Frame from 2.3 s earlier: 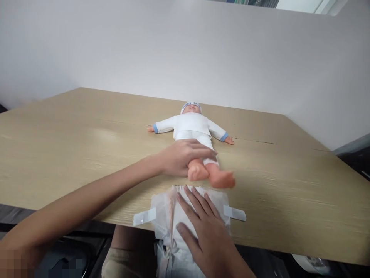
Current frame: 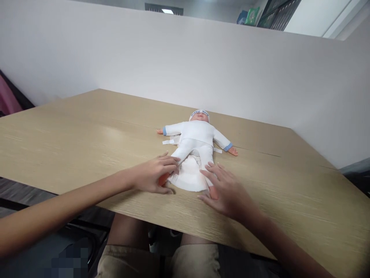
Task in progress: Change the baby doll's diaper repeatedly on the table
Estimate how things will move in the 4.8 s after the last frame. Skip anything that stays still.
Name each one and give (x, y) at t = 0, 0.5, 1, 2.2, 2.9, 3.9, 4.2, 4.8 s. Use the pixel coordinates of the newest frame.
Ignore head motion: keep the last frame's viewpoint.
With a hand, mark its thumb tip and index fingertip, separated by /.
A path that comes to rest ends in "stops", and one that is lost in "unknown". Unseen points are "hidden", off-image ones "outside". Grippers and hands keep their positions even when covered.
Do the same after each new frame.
white disposable diaper: (190, 170) (199, 149) (197, 150) (195, 153) (196, 153) (191, 152) stops
left hand: (172, 191)/(178, 177) (188, 132)/(184, 132) (193, 132)/(188, 135) (215, 155)/(213, 141) (195, 140)/(203, 134) (173, 132)/(164, 139) (192, 124)/(188, 138) (185, 132)/(182, 137)
right hand: (199, 194)/(199, 172) (215, 141)/(214, 148) (210, 135)/(205, 141) (216, 143)/(220, 150) (211, 156)/(205, 142) (180, 142)/(181, 133) (184, 138)/(184, 123) (193, 134)/(188, 125)

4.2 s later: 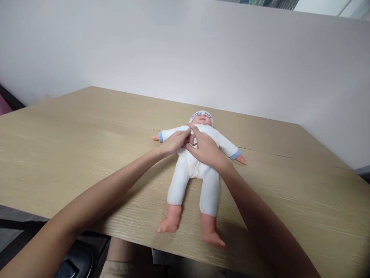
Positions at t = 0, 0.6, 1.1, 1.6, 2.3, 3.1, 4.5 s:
left hand: (195, 127)/(190, 143) (187, 136)/(184, 141) (185, 192)/(184, 192) (192, 175)/(185, 174) (190, 173)/(187, 173) (191, 170)/(180, 156) (192, 167)/(190, 165)
right hand: (186, 143)/(185, 125) (196, 137)/(190, 127) (201, 197)/(198, 201) (200, 176)/(202, 180) (203, 182)/(201, 175) (204, 180)/(202, 173) (209, 175)/(207, 174)

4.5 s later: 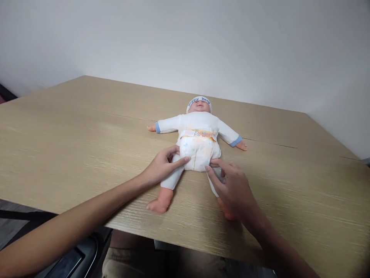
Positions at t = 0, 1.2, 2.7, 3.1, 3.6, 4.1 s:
baby doll in white outfit: (198, 136) (198, 136) (198, 136) (197, 136) outside outside
white disposable diaper: (197, 152) (198, 152) (198, 150) (197, 148) outside outside
left hand: (190, 158)/(189, 156) (192, 160)/(190, 157) (176, 152)/(177, 146) (178, 129)/(171, 121) (165, 249)/(156, 212) unknown
right hand: (209, 166)/(207, 165) (204, 164)/(205, 165) (227, 162)/(224, 157) (215, 131)/(218, 128) (239, 181)/(224, 163) outside/(178, 270)

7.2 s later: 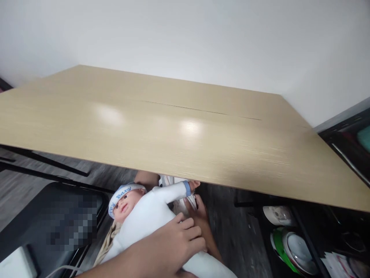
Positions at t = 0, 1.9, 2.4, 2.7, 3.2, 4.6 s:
baby doll in white outfit: (159, 236) (148, 225) (134, 233) (133, 253) outside (176, 127)
left hand: outside/(198, 253) (196, 253)/(193, 248) (186, 263)/(188, 254) (130, 257)/(136, 243) (113, 269)/(105, 223) (159, 116)/(154, 110)

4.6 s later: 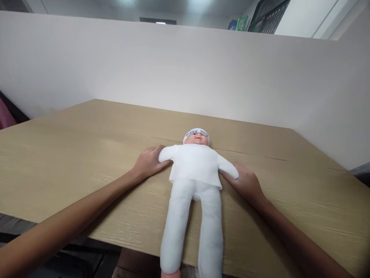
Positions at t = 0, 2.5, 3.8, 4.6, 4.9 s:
baby doll in white outfit: (195, 179) (194, 152) stops
left hand: (171, 159)/(165, 151) outside/(194, 273) outside outside outside/(143, 271)
right hand: (222, 169)/(225, 169) outside outside (182, 270)/(180, 233) (178, 269)/(175, 231)

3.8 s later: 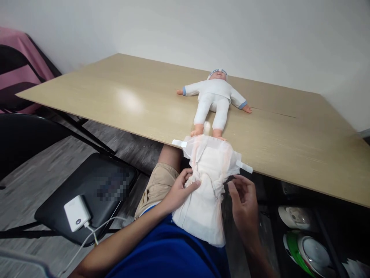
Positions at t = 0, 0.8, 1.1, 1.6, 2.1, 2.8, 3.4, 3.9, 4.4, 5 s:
baby doll in white outfit: (214, 96) (214, 96) (214, 96) (214, 96) (218, 92) (230, 74) (219, 86) (215, 94) stops
white disposable diaper: (205, 185) (203, 183) (204, 164) (204, 163) (205, 155) (207, 135) (208, 117) (208, 117) (208, 117) (213, 106)
left hand: (202, 180)/(197, 174) (196, 184)/(197, 176) (181, 151)/(181, 148) (200, 129)/(224, 131) (227, 111)/(237, 111) (248, 69)/(244, 69) (231, 98)/(238, 87) (192, 115)/(201, 112) (186, 117)/(200, 119) (200, 99)/(201, 100)
right hand: (229, 181)/(233, 175) (201, 155)/(200, 141) (199, 154)/(198, 140) (199, 155)/(198, 140) (200, 145)/(198, 132) unknown

